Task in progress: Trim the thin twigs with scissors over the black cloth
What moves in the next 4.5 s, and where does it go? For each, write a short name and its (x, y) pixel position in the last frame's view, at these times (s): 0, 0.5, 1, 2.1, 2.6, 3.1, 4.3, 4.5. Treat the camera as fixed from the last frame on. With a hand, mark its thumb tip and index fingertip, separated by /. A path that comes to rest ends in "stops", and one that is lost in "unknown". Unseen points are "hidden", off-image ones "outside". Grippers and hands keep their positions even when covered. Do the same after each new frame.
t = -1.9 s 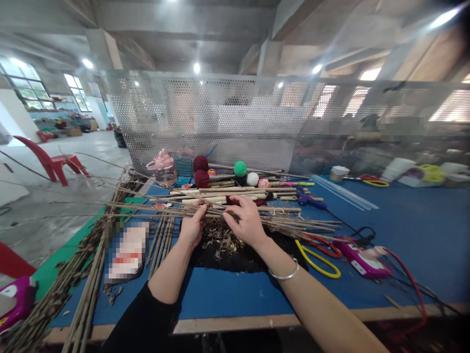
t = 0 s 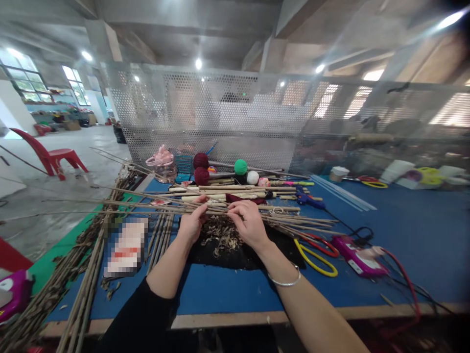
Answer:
bundle of long thin twigs: (216, 211) (216, 211) (216, 211) (209, 212) (204, 212) (205, 208) (210, 207) (206, 206)
right hand: (231, 214)/(230, 218) (230, 210)/(230, 212) (232, 210)/(227, 210) (213, 217)/(216, 213) (162, 193)/(167, 194) (197, 187)/(195, 192) (228, 213)/(229, 203) (223, 214)/(227, 193)

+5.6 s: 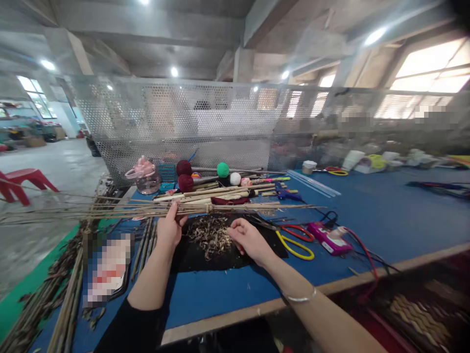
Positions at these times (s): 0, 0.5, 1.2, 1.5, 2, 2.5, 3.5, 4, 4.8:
left hand: (178, 202)/(179, 200) (174, 203)/(177, 200) (185, 204)/(183, 203) (184, 204)/(181, 202) (189, 206)/(186, 203) (194, 208)/(192, 206) (186, 204)/(184, 201) (193, 207)/(192, 208) (190, 206)/(189, 205)
right hand: (228, 227)/(230, 229) (234, 207)/(233, 222) (218, 223)/(219, 226) (226, 219)/(228, 212) (226, 216)/(230, 208) (218, 221)/(225, 217) (228, 210)/(231, 205) (225, 210)/(227, 213) (225, 213)/(225, 215)

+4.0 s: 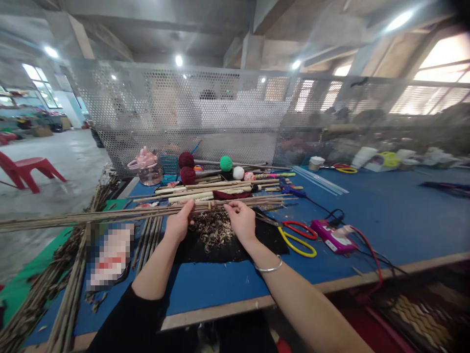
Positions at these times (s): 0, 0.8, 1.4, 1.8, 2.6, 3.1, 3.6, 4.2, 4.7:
bundle of long thin twigs: (187, 209) (186, 208) (189, 208) (187, 206) (200, 201) (196, 203) (194, 205) (198, 206) (200, 205)
left hand: (194, 201)/(193, 201) (191, 199)/(190, 198) (197, 201)/(195, 200) (194, 201)/(189, 196) (183, 194)/(188, 194) (192, 198)/(193, 196) (193, 200)/(191, 196) (195, 203)/(194, 198) (199, 204)/(196, 198)
right hand: (226, 204)/(228, 207) (226, 208)/(227, 210) (227, 205)/(229, 208) (225, 204)/(226, 219) (245, 194)/(244, 197) (207, 212)/(211, 209) (198, 210)/(203, 216) (209, 207)/(207, 210) (213, 203)/(211, 212)

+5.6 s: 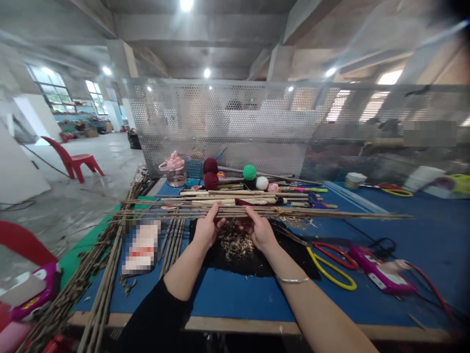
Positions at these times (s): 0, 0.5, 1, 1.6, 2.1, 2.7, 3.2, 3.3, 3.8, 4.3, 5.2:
bundle of long thin twigs: (235, 213) (249, 179) (199, 167) (70, 280) (96, 285) (99, 281) (102, 248) stops
scissors with yellow and red handles: (317, 252) (317, 252) (317, 252) (317, 252) (317, 252) (317, 252) (317, 252) (317, 252) (316, 252) (327, 258) (281, 221)
short gray stick: hidden hidden (124, 321) (124, 321) (135, 285) (142, 276) (172, 260) (172, 260) (172, 260) hidden hidden
left hand: (218, 205)/(220, 202) (204, 176)/(210, 175) (91, 119)/(120, 140) (79, 243)/(80, 240) (84, 292)/(87, 269) (92, 299)/(86, 284) unknown

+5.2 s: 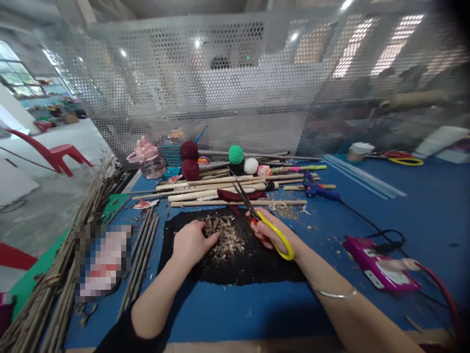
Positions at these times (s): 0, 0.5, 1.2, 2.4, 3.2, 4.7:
scissors with yellow and red handles: (263, 221) (252, 239) (245, 233) (245, 232) (235, 204) (227, 231)
left hand: (218, 232)/(206, 234) (208, 224)/(210, 227) (217, 231)/(216, 232) (212, 227)/(216, 219) (195, 218)/(199, 215) (210, 223)/(212, 220)
right hand: (255, 224)/(249, 216) (243, 258)/(243, 231) (236, 248)/(237, 228) (236, 242)/(236, 222) (240, 207)/(232, 198) (224, 236)/(218, 220)

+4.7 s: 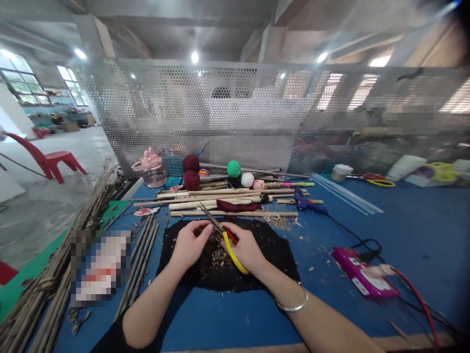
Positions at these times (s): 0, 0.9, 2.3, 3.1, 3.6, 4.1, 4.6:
scissors with yellow and red handles: (226, 236) (238, 226) (229, 240) stops
left hand: (212, 227)/(213, 226) (216, 235)/(217, 231) (219, 235)/(224, 233) (219, 235)/(225, 233) (218, 234)/(224, 232) (216, 234)/(223, 232) (215, 232)/(220, 231)
right hand: (224, 242)/(218, 226) (230, 233)/(229, 218) (217, 257)/(221, 228) (217, 258)/(222, 227) (218, 256)/(221, 230) (217, 260)/(223, 228) (218, 253)/(221, 232)

